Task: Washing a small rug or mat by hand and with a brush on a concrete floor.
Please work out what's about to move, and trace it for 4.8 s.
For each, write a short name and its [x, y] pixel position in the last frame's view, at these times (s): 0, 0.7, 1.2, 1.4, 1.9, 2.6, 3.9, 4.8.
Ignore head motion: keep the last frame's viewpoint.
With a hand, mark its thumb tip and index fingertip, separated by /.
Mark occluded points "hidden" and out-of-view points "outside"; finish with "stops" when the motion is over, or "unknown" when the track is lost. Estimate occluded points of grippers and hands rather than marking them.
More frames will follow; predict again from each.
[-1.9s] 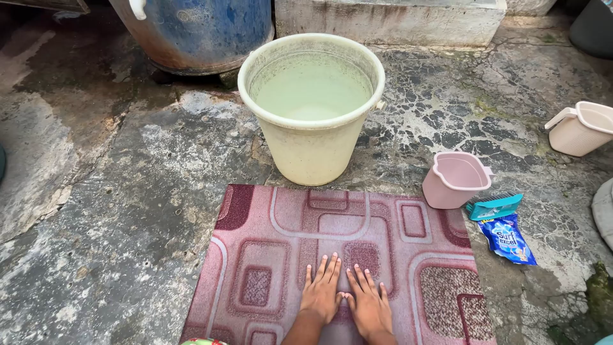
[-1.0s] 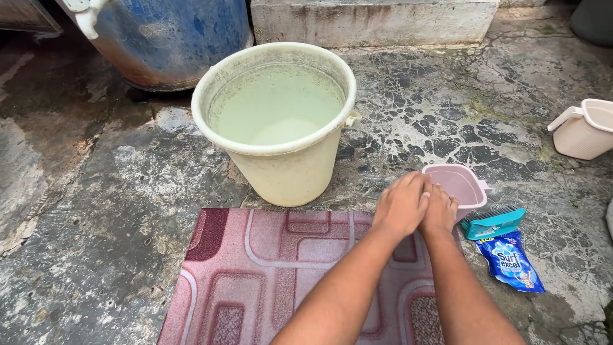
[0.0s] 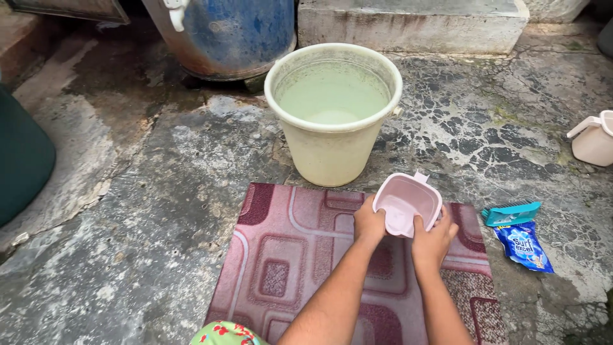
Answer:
pink plastic mug: [407, 204] [432, 170] [371, 94] [361, 95] [367, 93] [369, 88] [395, 218] [398, 217]
left hand: [380, 210]/[376, 193] [348, 150]/[354, 117] [351, 142]/[347, 130] [332, 120]/[328, 118] [330, 110]/[325, 106] [330, 111]/[322, 106] [359, 211]/[366, 203] [365, 215]/[369, 209]
right hand: [419, 214]/[443, 204] [452, 185]/[467, 164] [382, 98]/[385, 67] [370, 99]/[368, 71] [358, 94]/[348, 77] [379, 82]/[377, 78] [416, 241]/[415, 218] [418, 226]/[420, 200]

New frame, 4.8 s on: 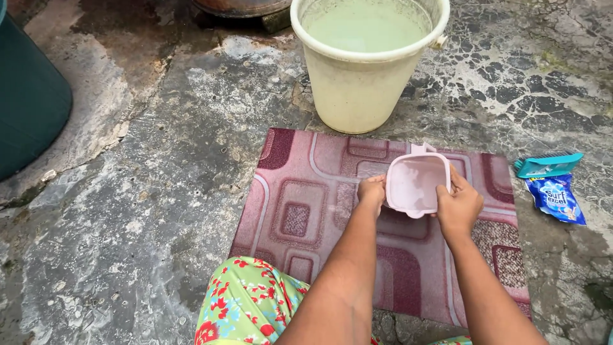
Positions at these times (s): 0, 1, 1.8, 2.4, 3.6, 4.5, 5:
pink plastic mug: [419, 183] [419, 206] [379, 183] [380, 175] [421, 201] [499, 198] [543, 205]
left hand: [383, 181]/[387, 175] [368, 232]/[372, 224] [349, 179]/[352, 172] [340, 178]/[344, 171] [374, 214]/[381, 207] [413, 192]/[417, 180] [417, 196]/[425, 188]
right hand: [444, 189]/[448, 163] [444, 211]/[452, 187] [397, 184]/[401, 160] [392, 172]/[397, 148] [446, 202]/[459, 183] [537, 200]/[553, 182] [553, 201]/[562, 186]

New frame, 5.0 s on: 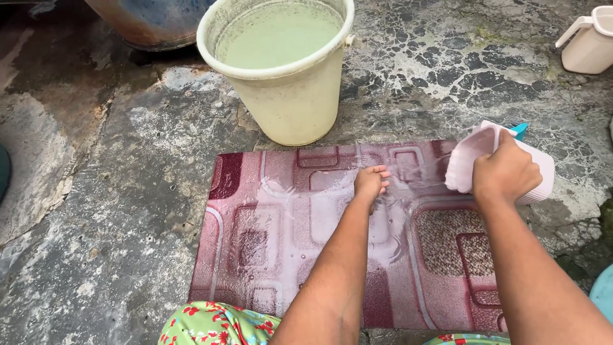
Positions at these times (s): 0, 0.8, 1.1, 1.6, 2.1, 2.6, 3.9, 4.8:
pink plastic mug: [493, 163] [389, 180] [393, 166] [364, 161] [381, 151] [355, 156] [418, 154] [418, 154]
left hand: [378, 177]/[385, 167] [355, 192]/[361, 185] [355, 184]/[360, 182] [342, 159]/[352, 127] [374, 165]/[400, 155] [332, 159]/[330, 132] [330, 223]/[324, 198] [262, 211]/[253, 193]
right hand: [492, 157]/[497, 141] [391, 186]/[382, 159] [415, 167]/[424, 140] [401, 173]/[387, 177] [390, 189]/[382, 184] [417, 169]/[390, 160] [352, 201]/[363, 184] [328, 228]/[332, 207]

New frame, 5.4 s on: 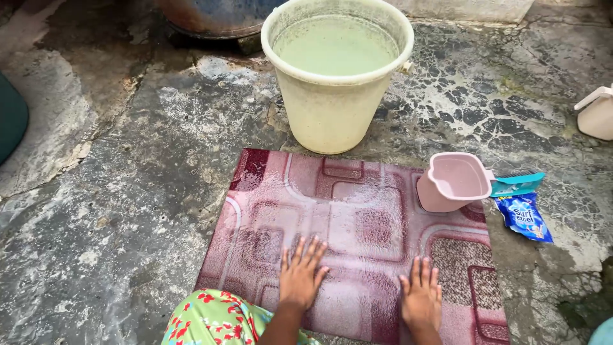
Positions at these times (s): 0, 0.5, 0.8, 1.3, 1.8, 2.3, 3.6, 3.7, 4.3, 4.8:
pink plastic mug: [453, 182] [453, 182] [453, 182] [453, 182] [470, 173] [459, 144] stops
Surf Excel detergent packet: [523, 217] [523, 217] [523, 217] [523, 217] [523, 217] [523, 217] [523, 217] [523, 217] [546, 219] [488, 233]
left hand: [329, 270]/[327, 244] [352, 257]/[349, 231] [345, 228]/[338, 202] [333, 223]/[319, 199] [391, 241]/[374, 204] [403, 254]/[379, 205] [503, 244]/[514, 228] [517, 235]/[534, 218] [525, 234]/[534, 221] [476, 231]/[473, 223]
right hand: [399, 276]/[413, 254] [377, 261]/[384, 239] [393, 240]/[405, 221] [483, 224]/[489, 228] [469, 186]/[476, 180] [463, 151]/[467, 150] [522, 247]/[543, 228] [534, 239]/[559, 218] [533, 233]/[534, 226] [489, 228]/[502, 225]

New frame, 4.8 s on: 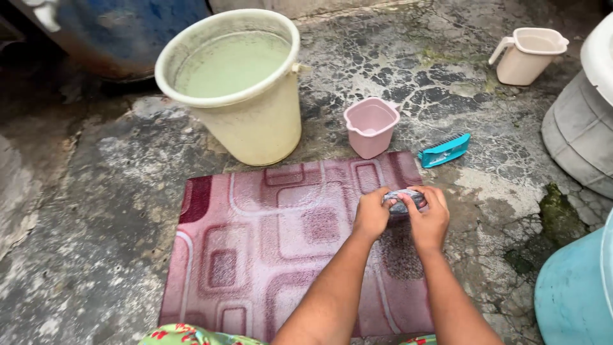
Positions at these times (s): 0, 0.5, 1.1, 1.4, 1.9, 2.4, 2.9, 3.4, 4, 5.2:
Surf Excel detergent packet: [403, 200] [357, 195] [348, 189] [331, 180] [328, 179] [364, 185] [391, 174] [392, 177] [369, 176] [404, 180]
left hand: [395, 200]/[393, 194] [345, 204]/[342, 203] [311, 190]/[323, 187] [303, 185]/[321, 180] [307, 181]/[321, 173] [309, 186]/[320, 191] [337, 204]/[344, 213] [340, 160]/[344, 155] [309, 176]/[312, 169] [353, 230]/[374, 209]
right hand: [401, 196]/[412, 189] [361, 214]/[353, 211] [345, 203]/[349, 193] [329, 191]/[336, 181] [325, 191]/[331, 180] [369, 193]/[363, 189] [395, 181]/[389, 176] [396, 182]/[390, 178] [374, 182]/[369, 179] [409, 189]/[404, 185]

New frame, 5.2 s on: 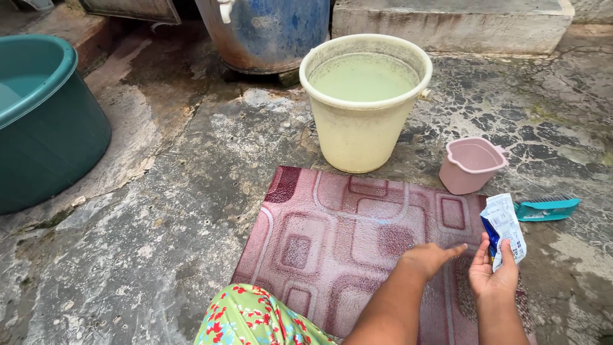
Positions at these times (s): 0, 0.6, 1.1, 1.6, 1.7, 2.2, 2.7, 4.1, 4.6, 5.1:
Surf Excel detergent packet: [503, 229] [528, 234] [510, 222] [548, 236] [560, 239] [559, 243] [540, 240] [589, 269] [582, 280] [582, 280]
left hand: [434, 262]/[461, 248] [463, 244]/[472, 227] [456, 213]/[473, 208] [467, 209]/[481, 221] [483, 219]/[484, 226] [503, 204]/[510, 200] [435, 264]/[437, 266] [519, 247]/[517, 237] [475, 263]/[473, 257] [438, 262]/[433, 233]
right hand: [507, 240]/[500, 234] [525, 246]/[519, 240] [504, 237]/[509, 227] [537, 247]/[534, 240] [551, 252]/[547, 245] [549, 254]/[546, 249] [539, 254]/[531, 246] [571, 277]/[584, 276] [498, 280]/[507, 266] [453, 273]/[477, 261]

